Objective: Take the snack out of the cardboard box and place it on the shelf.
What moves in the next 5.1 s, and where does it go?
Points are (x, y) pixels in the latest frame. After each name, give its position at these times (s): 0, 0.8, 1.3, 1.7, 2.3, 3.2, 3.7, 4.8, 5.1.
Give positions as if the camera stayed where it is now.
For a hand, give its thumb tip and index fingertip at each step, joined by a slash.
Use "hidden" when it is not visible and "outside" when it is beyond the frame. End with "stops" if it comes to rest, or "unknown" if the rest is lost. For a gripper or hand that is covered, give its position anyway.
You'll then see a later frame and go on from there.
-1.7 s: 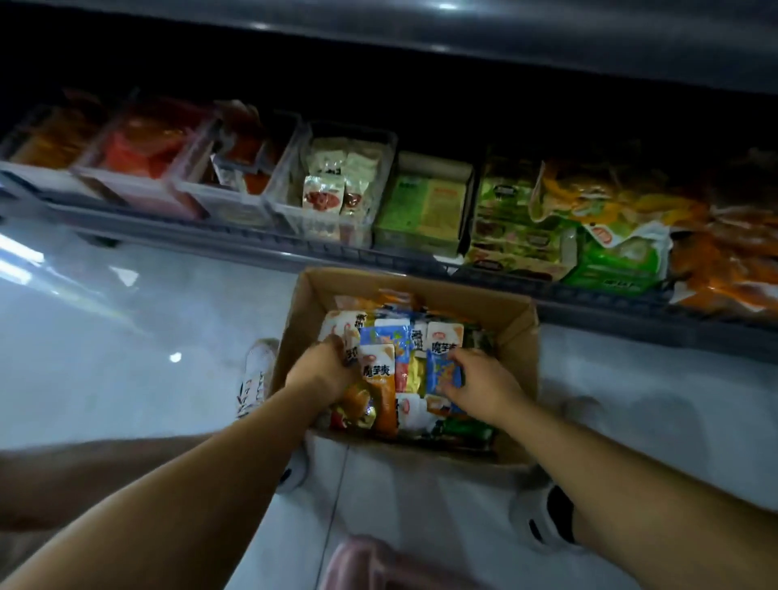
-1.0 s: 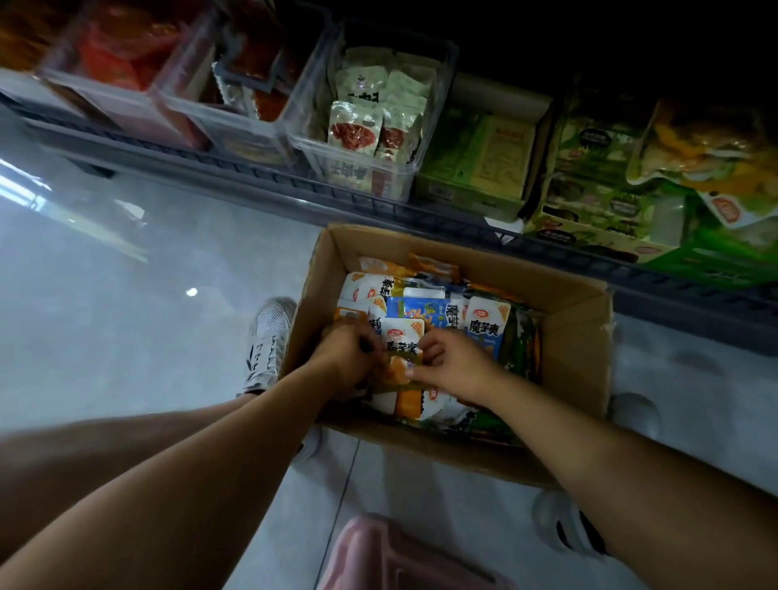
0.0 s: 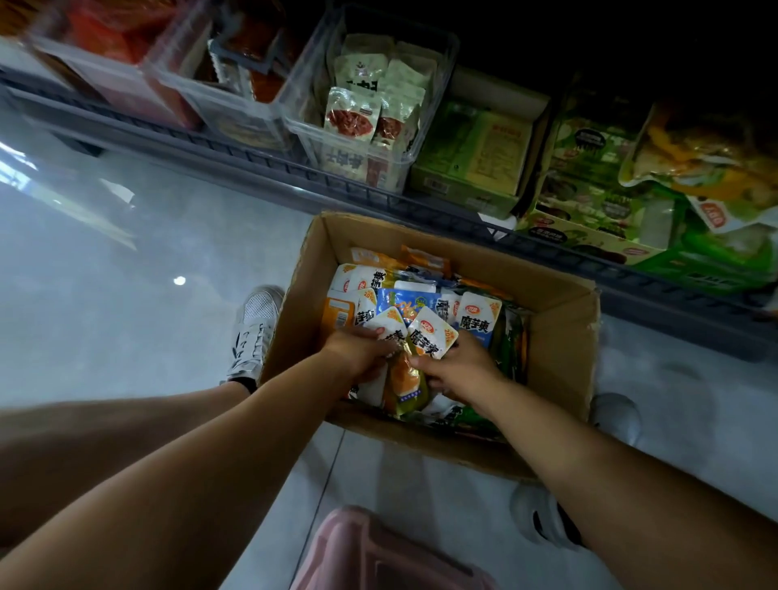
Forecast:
bunch of assorted snack packets: (411, 353) (416, 339) (424, 335) (427, 331) (469, 312) (448, 340) (428, 341) (400, 335) (392, 335)
gold snack packets: hidden hidden hidden hidden hidden hidden hidden (463, 425) (477, 401)
blue snack packets: (407, 299) (392, 298) (396, 302) (398, 298) (447, 251) (422, 282) (428, 406) (434, 366) (425, 385)
red snack packets: hidden hidden hidden hidden (413, 297) (396, 379) (409, 279) hidden hidden
left hand: (397, 347)/(384, 340) (409, 339)/(375, 304) (415, 336)/(387, 314) (412, 334)/(388, 309) (444, 322)/(414, 301) (434, 305)/(421, 280) (441, 320)/(427, 300) (413, 323)/(402, 308) (400, 316)/(380, 300)
right hand: (411, 361)/(432, 339) (420, 350)/(469, 300) (424, 343)/(457, 305) (421, 339)/(432, 316) (477, 318)/(485, 291) (454, 340)/(478, 301) (429, 350)/(445, 310) (431, 402)/(424, 393) (459, 402)/(451, 377)

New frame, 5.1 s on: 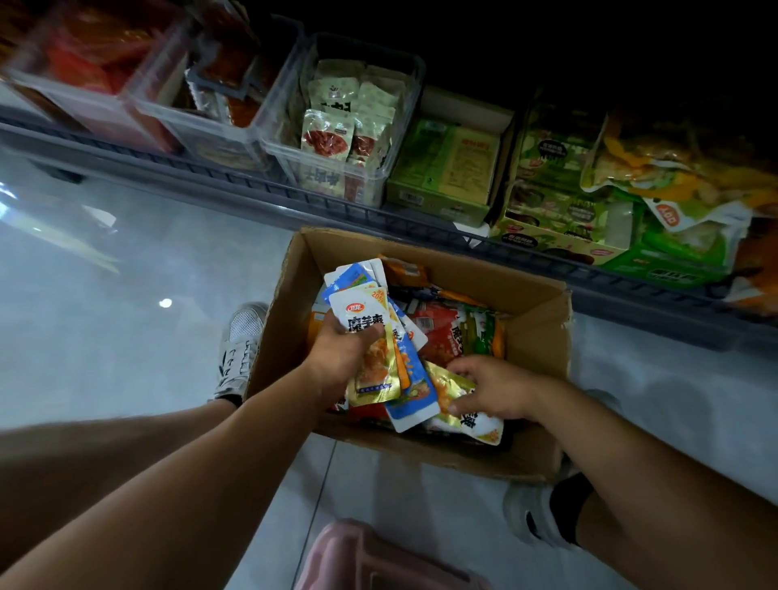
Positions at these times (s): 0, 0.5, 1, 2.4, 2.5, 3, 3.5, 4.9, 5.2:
bunch of assorted snack packets: (377, 344) (380, 351) (398, 357) (441, 346) (448, 348) (474, 377) (502, 338) (523, 318) (526, 296)
gold snack packets: (462, 404) (493, 314) (464, 306) (495, 279) (506, 279) (579, 284) (663, 197) (615, 326) (681, 275)
blue snack packets: (412, 392) (410, 404) (428, 414) (477, 419) (488, 430) (514, 535) (552, 484) (589, 495) (560, 458)
red snack packets: hidden hidden hidden hidden hidden hidden hidden (447, 196) (427, 192)
left hand: (383, 326)/(364, 311) (390, 332)/(373, 315) (406, 343)/(400, 319) (418, 300)/(433, 286) (427, 292)/(448, 286) (501, 320)/(512, 236) (536, 300)/(492, 220) (524, 237)/(545, 207) (537, 263)/(521, 194)
right hand: (444, 407)/(436, 382) (488, 322)/(479, 299) (459, 315)/(450, 298) (476, 275)/(483, 265) (480, 271)/(491, 262) (551, 304)/(542, 242) (669, 263)/(654, 107) (592, 242)/(597, 211) (696, 189)/(631, 176)

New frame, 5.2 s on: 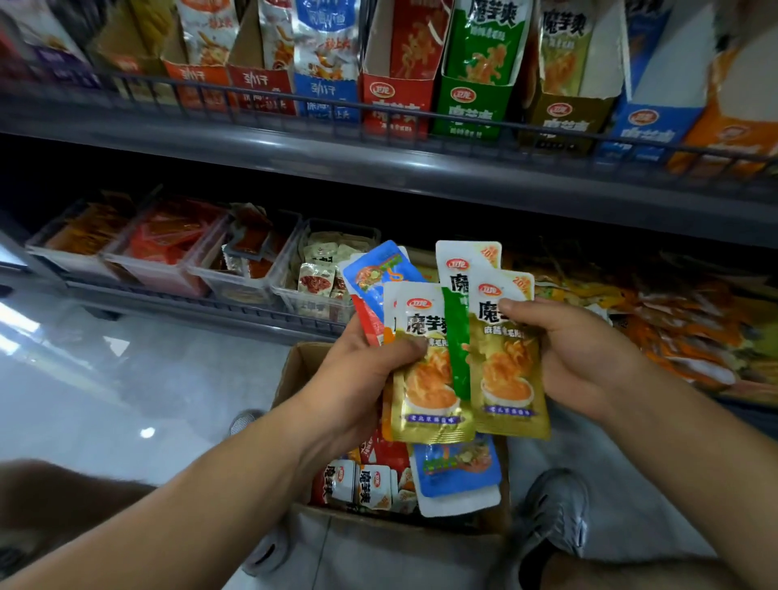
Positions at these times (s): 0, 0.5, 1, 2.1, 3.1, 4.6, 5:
bunch of assorted snack packets: (428, 371) (425, 373) (417, 372) (432, 366) (470, 249) (461, 225) (461, 228)
gold snack packets: (506, 353) (497, 364) (475, 371) (513, 349) outside (572, 21) (570, 26)
blue snack packets: (456, 468) (451, 478) (465, 472) (477, 465) (500, 369) (491, 330) (493, 334)
red snack packets: (367, 319) (365, 328) (365, 320) (370, 302) (381, 144) (377, 127) (379, 132)
left hand: (426, 352)/(418, 316) (432, 346)/(425, 317) (430, 336)/(417, 304) (436, 329)/(431, 301) (468, 193)/(462, 156) (462, 168)/(455, 136) (464, 172)/(456, 138)
right hand: (493, 310)/(475, 303) (485, 320)/(472, 314) (467, 326)/(455, 316) (501, 307)/(485, 294) outside (563, 48)/outside (578, 34)/outside

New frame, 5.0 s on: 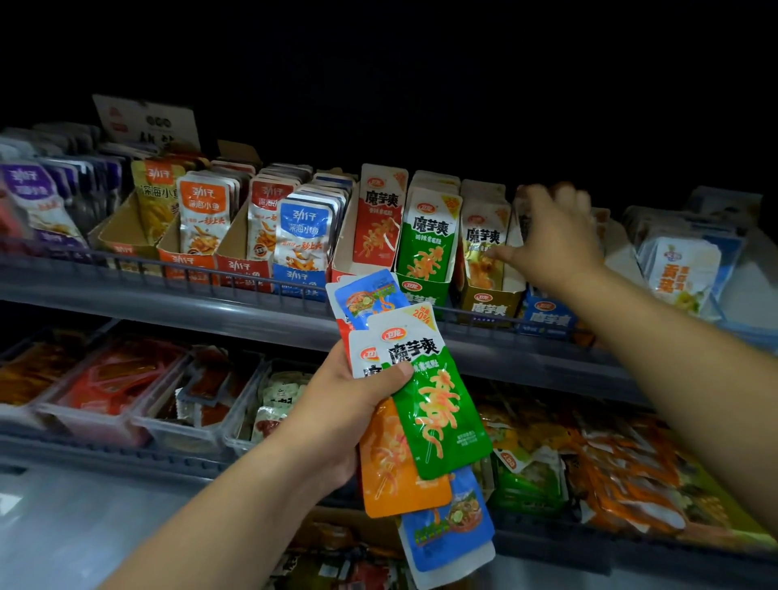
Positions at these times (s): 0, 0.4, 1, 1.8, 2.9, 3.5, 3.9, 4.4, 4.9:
bunch of assorted snack packets: (413, 411) (426, 429) (416, 466) (440, 477) (428, 482) (428, 491) (435, 544) (433, 537) (408, 502)
blue snack packets: (447, 523) (459, 551) outside (444, 459) (444, 468) (497, 542) (523, 412) (531, 431) (538, 498)
red snack packets: (343, 328) (356, 345) (336, 387) (350, 397) (353, 404) (355, 403) (400, 411) (419, 413) (382, 394)
left hand: (413, 364)/(406, 332) (426, 377)/(422, 348) (405, 423)/(396, 382) (415, 453)/(420, 422) (422, 460)/(419, 423) (425, 470)/(422, 429) (439, 535)/(436, 473) (434, 534)/(434, 470) (413, 494)/(406, 442)
right hand: (493, 247)/(524, 194) (427, 417)/(446, 385) (438, 477)/(422, 451) (467, 444)/(475, 433) (475, 447)/(462, 429) (456, 454)/(444, 447) (515, 382)/(500, 382) (514, 404)/(513, 396) (507, 473)/(496, 456)

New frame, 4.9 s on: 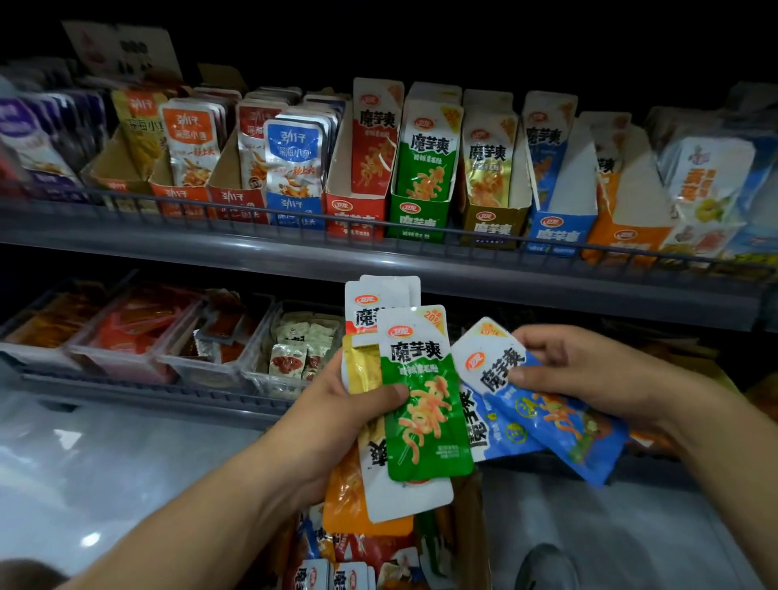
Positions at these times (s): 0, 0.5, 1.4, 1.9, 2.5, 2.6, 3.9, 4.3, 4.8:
bunch of assorted snack packets: (407, 408) (376, 384) (434, 388) (458, 322) (462, 307) (463, 308) (432, 307) (423, 320) (432, 342)
blue snack packets: (535, 401) (554, 366) (508, 379) (626, 98) (552, 152) (549, 157) (550, 145) stops
red snack packets: (379, 310) (335, 305) (419, 284) (425, 223) (427, 211) (428, 213) (402, 212) (404, 217) (386, 257)
left hand: (411, 399)/(406, 356) (383, 374)/(375, 340) (461, 368)/(451, 328) (465, 307)/(454, 269) (467, 290)/(455, 256) (468, 289)/(455, 256) (441, 295)/(431, 262) (423, 298)/(421, 265) (421, 297)/(417, 276)
right hand: (506, 381)/(496, 370) (539, 348)/(516, 329) (510, 342)/(485, 338) (651, 78)/(649, 73) (561, 140)/(567, 101) (556, 148)/(559, 111) (512, 200)/(528, 187) (429, 325)/(427, 290) (441, 365)/(418, 328)

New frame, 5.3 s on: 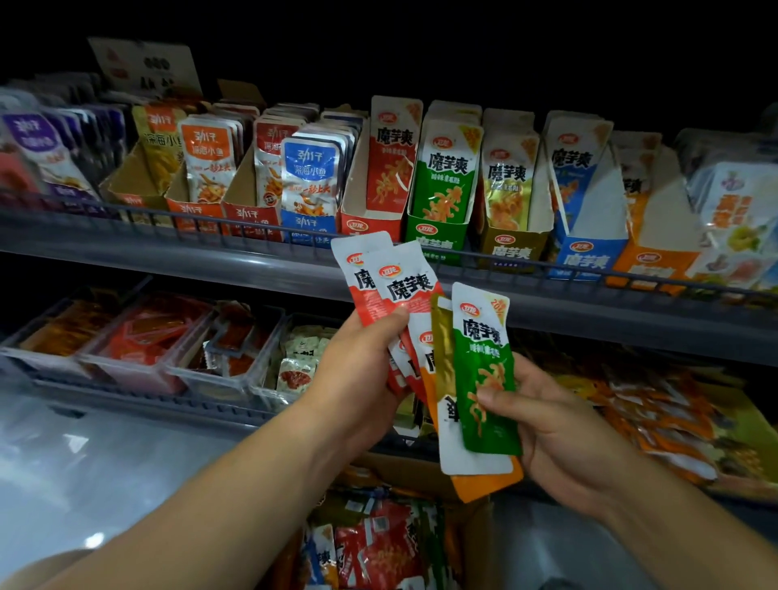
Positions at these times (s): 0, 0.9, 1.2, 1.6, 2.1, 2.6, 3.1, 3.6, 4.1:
bunch of assorted snack packets: (474, 383) (517, 370) (541, 339) (512, 342) (486, 350) (509, 344) (510, 344) (493, 339) (481, 334)
red snack packets: (391, 304) (365, 312) (361, 331) (408, 351) (433, 346) (410, 347) (348, 147) (383, 125) (389, 147)
left hand: (410, 312)/(428, 299) (372, 301)/(371, 294) (369, 319)/(369, 310) (421, 341)/(434, 330) (443, 352)/(482, 359) (399, 347)/(397, 313) (337, 151)/(342, 119) (375, 126)/(365, 98) (373, 144)/(374, 66)
right hand: (474, 398)/(456, 352) (521, 385)/(495, 336) (543, 358)/(518, 310) (504, 355)/(501, 319) (484, 371)/(470, 329) (501, 368)/(490, 324) (505, 362)/(496, 315) (474, 365)/(476, 313) (485, 374)/(463, 316)

